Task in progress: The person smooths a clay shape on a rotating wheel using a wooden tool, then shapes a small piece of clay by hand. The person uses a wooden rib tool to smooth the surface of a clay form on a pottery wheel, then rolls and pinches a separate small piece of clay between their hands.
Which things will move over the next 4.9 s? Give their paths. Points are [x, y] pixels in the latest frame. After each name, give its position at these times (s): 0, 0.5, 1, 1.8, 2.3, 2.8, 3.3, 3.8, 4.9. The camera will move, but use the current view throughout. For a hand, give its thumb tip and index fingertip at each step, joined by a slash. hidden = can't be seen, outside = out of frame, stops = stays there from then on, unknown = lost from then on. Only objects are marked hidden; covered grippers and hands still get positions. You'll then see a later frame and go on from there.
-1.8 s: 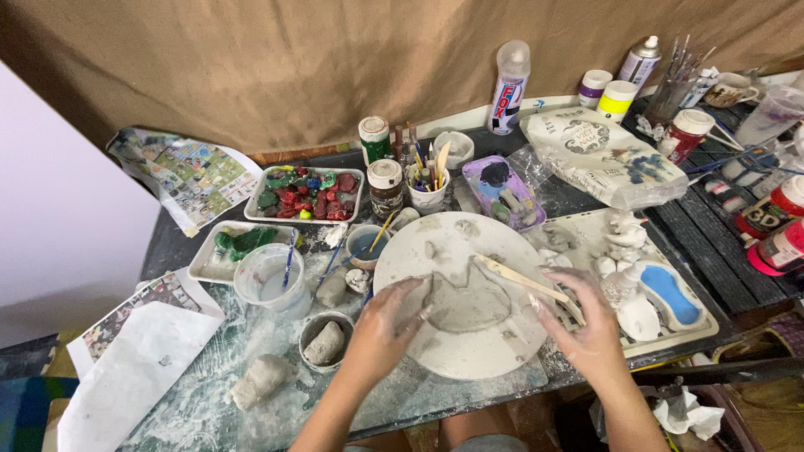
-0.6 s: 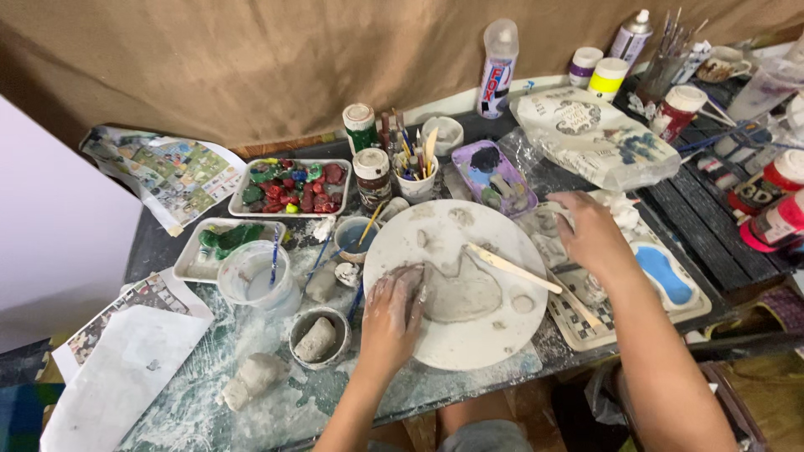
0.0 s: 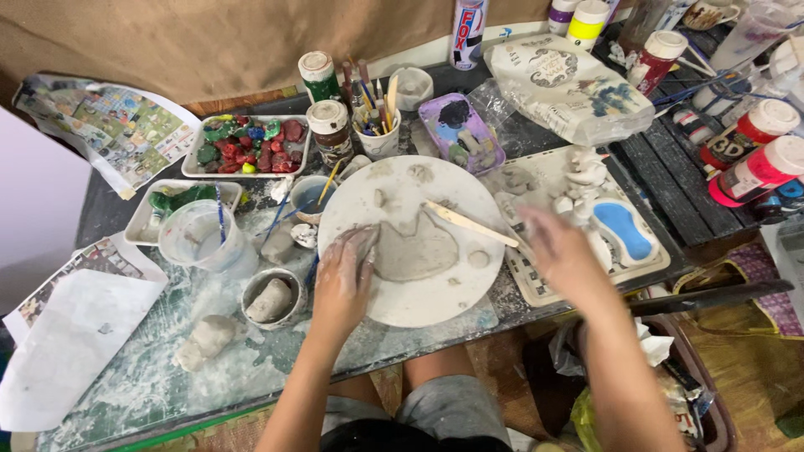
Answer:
round white pottery wheel: [411, 241] [412, 245] [413, 246] [391, 258] [399, 260] stops
cat-head clay slab: [415, 251] [411, 254] [426, 251] [400, 267] [410, 266] [417, 267] stops
purple paint palette tray: [461, 134] [461, 134] [461, 134] [461, 134] [461, 134] [461, 134] [446, 129] [455, 111] [431, 140]
thin needle tool: hidden hidden hidden [430, 166] [430, 166] [430, 166] [430, 166] [423, 147] hidden
left hand: [370, 260]/[367, 232] [354, 259]/[354, 234] [384, 303]/[355, 273] [338, 303]/[293, 271] [346, 304]/[301, 270] [352, 295]/[323, 255] [372, 248]/[345, 206] [429, 187]/[413, 162] [412, 209]/[403, 187]
right hand: [524, 230]/[512, 205] [487, 288]/[506, 240] [506, 267]/[520, 232] [488, 291]/[501, 263] [507, 278]/[513, 255] [474, 160]/[507, 122] [442, 165]/[481, 115] [443, 140]/[489, 103] [495, 160]/[496, 142]

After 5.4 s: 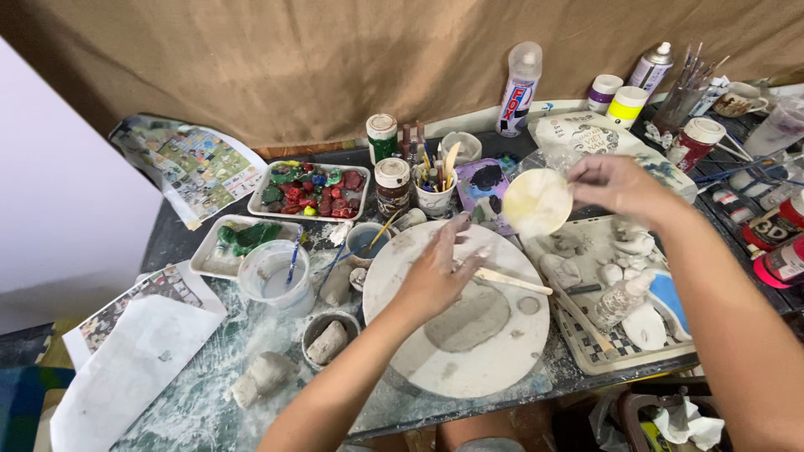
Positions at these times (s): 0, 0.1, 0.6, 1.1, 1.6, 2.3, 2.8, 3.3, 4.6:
round yellow sponge: [538, 202] [517, 235] [490, 319] [428, 295] [366, 232] [366, 232] [370, 207] [313, 274] [554, 275]
left hand: [481, 258]/[464, 218] [490, 263]/[474, 222] [472, 325]/[476, 313] [328, 355]/[309, 328] [325, 349]/[308, 323] [310, 349]/[294, 321] [274, 330]/[248, 316] [298, 284]/[291, 269] [403, 325]/[399, 293]
right hand: [571, 193]/[566, 184] [556, 227]/[550, 215] [507, 304]/[480, 284] [423, 297]/[422, 279] [371, 234]/[364, 228] [369, 236]/[363, 231] [375, 207]/[370, 196] [312, 278]/[307, 260] [559, 279]/[566, 259]

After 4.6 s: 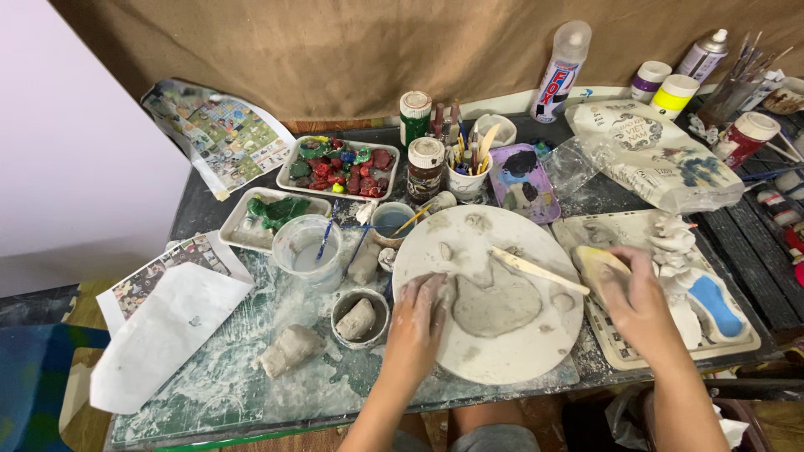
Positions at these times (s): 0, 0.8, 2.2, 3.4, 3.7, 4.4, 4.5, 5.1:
round yellow sponge: [599, 267] [558, 256] [603, 300] [489, 323] [458, 303] [505, 305] [492, 294] [467, 324]
left hand: [443, 308]/[441, 275] [422, 296]/[431, 267] [433, 305]/[436, 273] [429, 319]/[419, 280] [427, 319]/[418, 282] [426, 313]/[422, 279] [425, 313]/[423, 279] [433, 314]/[418, 279]
right hand: [604, 272]/[613, 252] [573, 270]/[556, 259] [604, 307]/[600, 283] [498, 340]/[485, 327] [479, 316]/[462, 301] [533, 323]/[508, 303] [521, 318]/[497, 298] [506, 340]/[474, 330]

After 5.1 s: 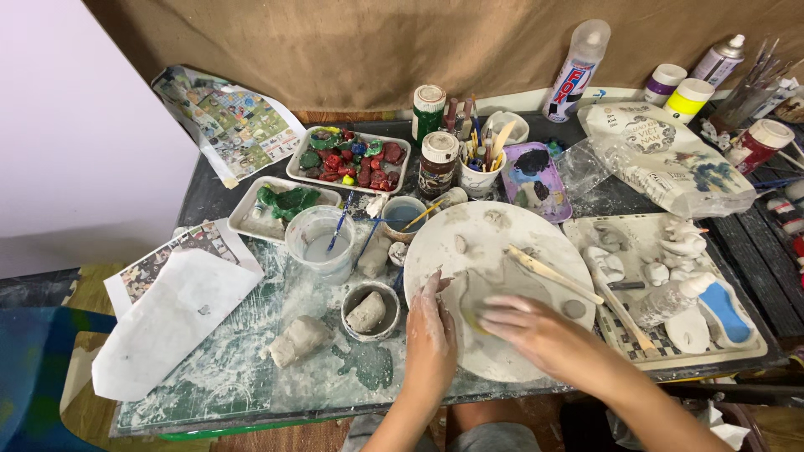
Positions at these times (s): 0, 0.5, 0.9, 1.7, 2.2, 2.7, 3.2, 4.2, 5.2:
round yellow sponge: [479, 321] [503, 299] [498, 302] [496, 305] [513, 305] [531, 297] [530, 282] [510, 300] [482, 321]
left hand: [446, 310]/[433, 274] [446, 308]/[434, 273] [446, 309]/[435, 278] [496, 356]/[454, 274] stops
right hand: [518, 339]/[485, 328] [550, 315]/[511, 307] [552, 319]/[503, 307] [539, 324]/[497, 313] [545, 314]/[512, 305] [581, 312]/[533, 297] [579, 306]/[535, 289] [555, 317]/[526, 307] [525, 339]/[492, 325]

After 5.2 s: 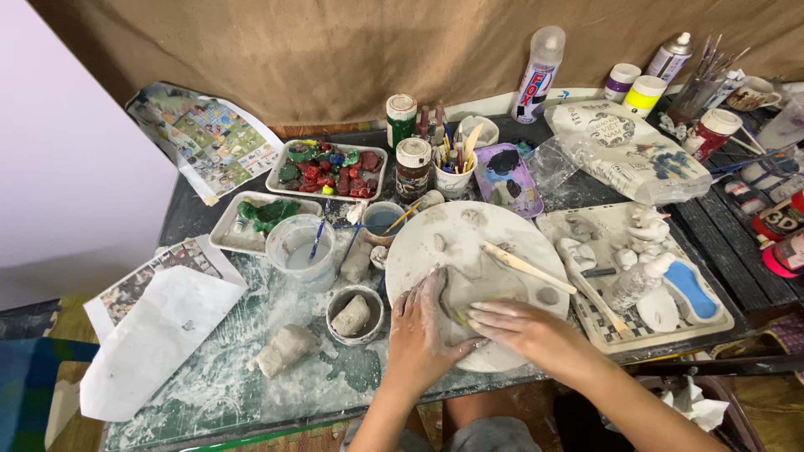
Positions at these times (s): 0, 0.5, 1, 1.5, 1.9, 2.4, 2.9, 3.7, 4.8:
flat wooden modeling knife: [528, 269] [528, 269] [528, 269] [528, 269] [528, 269] [534, 243] stops
round yellow sponge: [464, 318] [484, 307] [509, 283] [507, 292] [507, 303] [513, 238] [523, 265] [599, 328] [545, 246]
left hand: [480, 348]/[433, 273] [479, 346]/[433, 274] [481, 345]/[434, 273] [481, 345]/[432, 273] [480, 345]/[434, 273] [471, 347]/[430, 265] [469, 347]/[431, 265] [474, 344]/[435, 268] [460, 343]/[427, 264]
right hand: [505, 331]/[473, 320] [518, 321]/[490, 317] [559, 290]/[518, 282] [545, 301]/[517, 293] [554, 310]/[519, 308] [542, 257]/[521, 242] [546, 277]/[530, 265] [609, 321]/[590, 297] [549, 244]/[546, 232]

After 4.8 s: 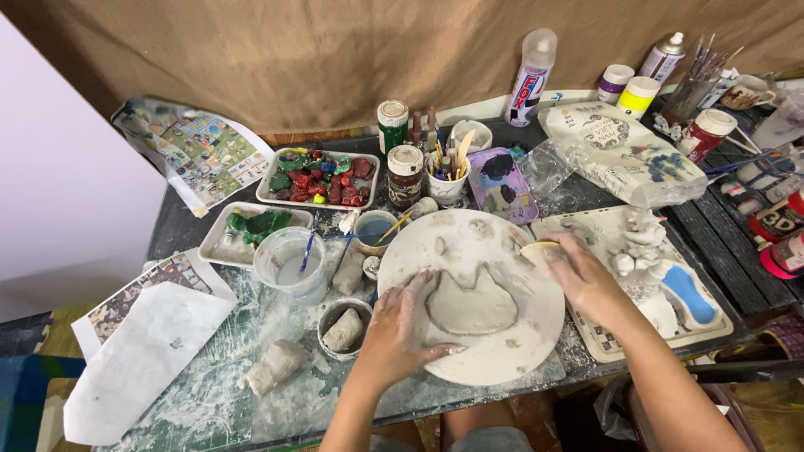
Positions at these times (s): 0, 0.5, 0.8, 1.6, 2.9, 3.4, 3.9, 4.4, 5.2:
cat-head clay slab: [471, 305] [467, 305] [466, 303] [466, 303] [487, 296] [491, 281] [491, 281] [491, 281] [490, 274]
round yellow sponge: [540, 254] [512, 279] [505, 256] [518, 281] [522, 324] [528, 243] [546, 299] [526, 271] [529, 308]
left hand: [454, 354]/[421, 273] [437, 339]/[413, 270] [438, 339]/[413, 270] [446, 339]/[414, 278] [447, 335]/[426, 300] [433, 296]/[417, 264] [432, 299]/[421, 271] [431, 303]/[419, 273] [468, 331]/[455, 302]
right hand: [545, 252]/[542, 239] [520, 288]/[510, 270] [505, 261]/[504, 246] [531, 293]/[519, 275] [526, 352]/[523, 331] [529, 250]/[526, 235] [549, 299]/[540, 290] [532, 280]/[528, 272] [526, 317]/[529, 311]

